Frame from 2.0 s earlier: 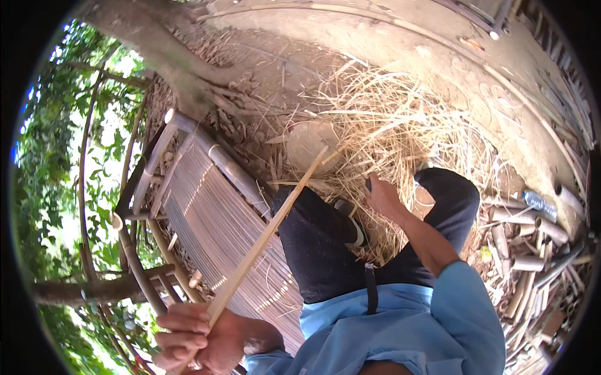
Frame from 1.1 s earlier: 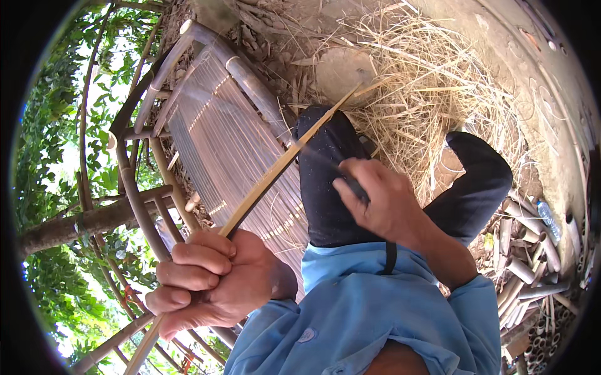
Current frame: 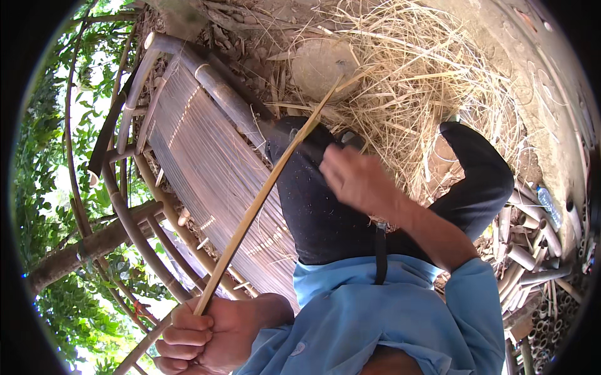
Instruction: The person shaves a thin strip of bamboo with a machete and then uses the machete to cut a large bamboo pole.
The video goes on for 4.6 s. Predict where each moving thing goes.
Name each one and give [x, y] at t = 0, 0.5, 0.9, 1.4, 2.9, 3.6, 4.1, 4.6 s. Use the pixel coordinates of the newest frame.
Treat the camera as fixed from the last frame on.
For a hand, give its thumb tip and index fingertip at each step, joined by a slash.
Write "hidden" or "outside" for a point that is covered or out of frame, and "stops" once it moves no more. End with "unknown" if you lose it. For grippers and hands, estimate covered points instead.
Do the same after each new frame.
thin bamboo strip: [260, 200] [263, 189] [275, 169] [252, 186] [274, 192] [288, 171] [260, 210] [262, 216]
machete with black handle: [296, 139] [290, 143] [337, 92] [336, 84] [265, 226] [365, 97] [273, 175] [268, 205]
left hand: outside/[187, 364] outside/[177, 367] [138, 336]/[155, 345] outside outside outside outside outside/[204, 371]
right hand: [325, 170]/[330, 164] [336, 152]/[336, 143] [357, 112]/[360, 104] [361, 121]/[367, 113] [327, 190]/[330, 184] [381, 116]/[381, 106] [327, 199]/[334, 194] [328, 213]/[327, 205]

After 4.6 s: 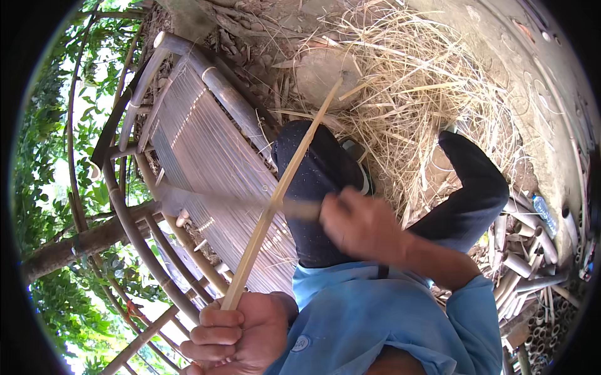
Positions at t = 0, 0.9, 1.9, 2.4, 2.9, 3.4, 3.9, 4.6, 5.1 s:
thin bamboo strip: [269, 212] [285, 182] [264, 223] [286, 196] [293, 183] [275, 202] [272, 215] [129, 189] hidden
machete with black handle: [272, 205] [360, 106] [260, 206] [309, 125] [365, 111] [318, 121] [298, 176] [380, 94] [478, 78]
left hand: outside/[205, 368] outside/[187, 374] outside/[212, 369] outside/[225, 374] outside outside outside/[220, 366] [114, 222]/[135, 156] outside
right hand: [331, 214]/[330, 207] [375, 131]/[375, 122] [325, 232]/[322, 220] [349, 158]/[353, 153] [374, 129]/[375, 123] [352, 157]/[360, 151] [343, 197]/[349, 192] [395, 137]/[402, 132] [470, 122]/[474, 122]

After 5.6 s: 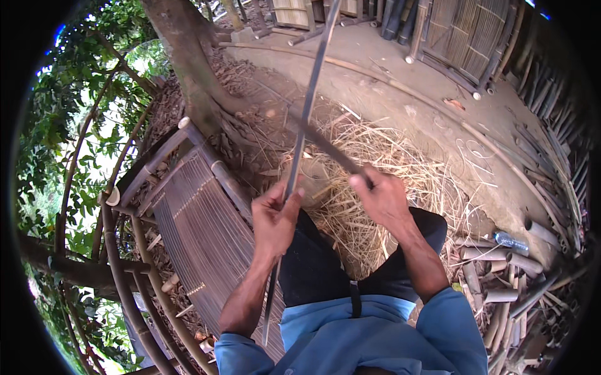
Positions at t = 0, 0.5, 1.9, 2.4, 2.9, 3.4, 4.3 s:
thin bamboo strip: [299, 150] [331, 168] [341, 197] [328, 203] [338, 208] [313, 221] [285, 226]
machete with black handle: [338, 156] [325, 194] [381, 125] [335, 221] [378, 148] [322, 236] [384, 148]
left hand: [301, 191]/[302, 181] [318, 237]/[319, 226] [305, 289]/[311, 285] [319, 259]/[319, 249] [303, 309]/[303, 303] [309, 253]/[312, 244] [191, 287]/[190, 281]
right hand: [352, 179]/[362, 181] [338, 204]/[361, 200] [386, 137]/[396, 155] [337, 232]/[352, 229] [382, 154]/[397, 169] [332, 237]/[348, 238] [368, 150]/[369, 162]

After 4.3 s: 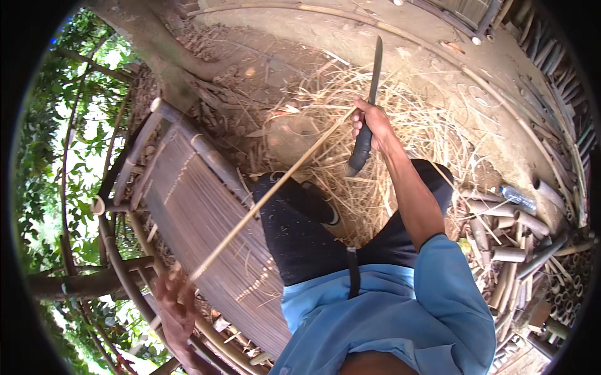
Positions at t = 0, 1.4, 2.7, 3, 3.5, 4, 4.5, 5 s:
thin bamboo strip: [263, 201] [227, 254] [250, 250] [246, 241] [250, 234] [255, 260] [255, 265] [256, 251]
machete with black handle: [373, 94] [275, 202] [258, 221] [258, 216] [321, 160] [260, 238] [249, 267] [265, 219]
left hand: [180, 283]/[179, 276] outside outside outside outside outside outside outside
right hand: [354, 97]/[357, 110] [317, 245]/[306, 215] [299, 246]/[301, 242] [301, 217]/[302, 212] [328, 170]/[327, 161] [304, 253]/[308, 248] [302, 265]/[301, 258] [305, 222]/[310, 219]

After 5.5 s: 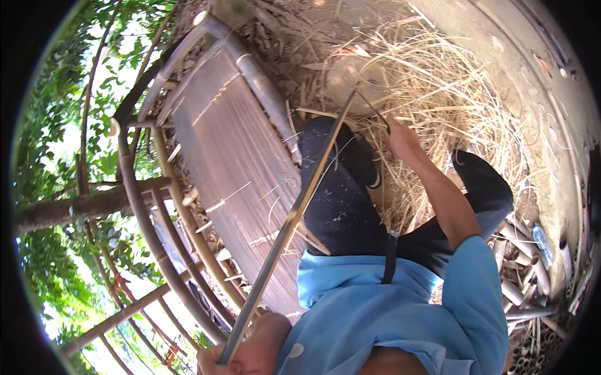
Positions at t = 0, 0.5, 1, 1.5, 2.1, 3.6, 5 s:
thin bamboo strip: [293, 220] [306, 229] [298, 228] [309, 201] [308, 234] [315, 234] [326, 107]
machete with black handle: [371, 107] [262, 308] [309, 190] [386, 111] [284, 273] [270, 260] [387, 114]
left hand: outside outside outside outside outside outside [163, 311]/[204, 232]
right hand: [390, 136]/[389, 123] [344, 274]/[347, 273] [357, 219]/[358, 212] [395, 126]/[394, 116] [347, 270]/[356, 263] [356, 256]/[363, 246] [391, 133]/[398, 123]

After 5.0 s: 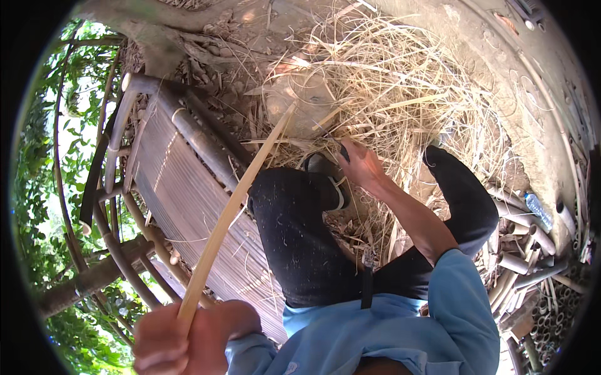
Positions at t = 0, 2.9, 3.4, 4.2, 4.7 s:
thin bamboo strip: [233, 206] hidden hidden [264, 163] [262, 166]
machete with black handle: [332, 137] [322, 125] [323, 112] [329, 116] [331, 118]
right hand: [341, 156]/[346, 143] [329, 135]/[334, 130] [336, 130]/[342, 124] [333, 130]/[340, 126] [338, 130]/[344, 127]

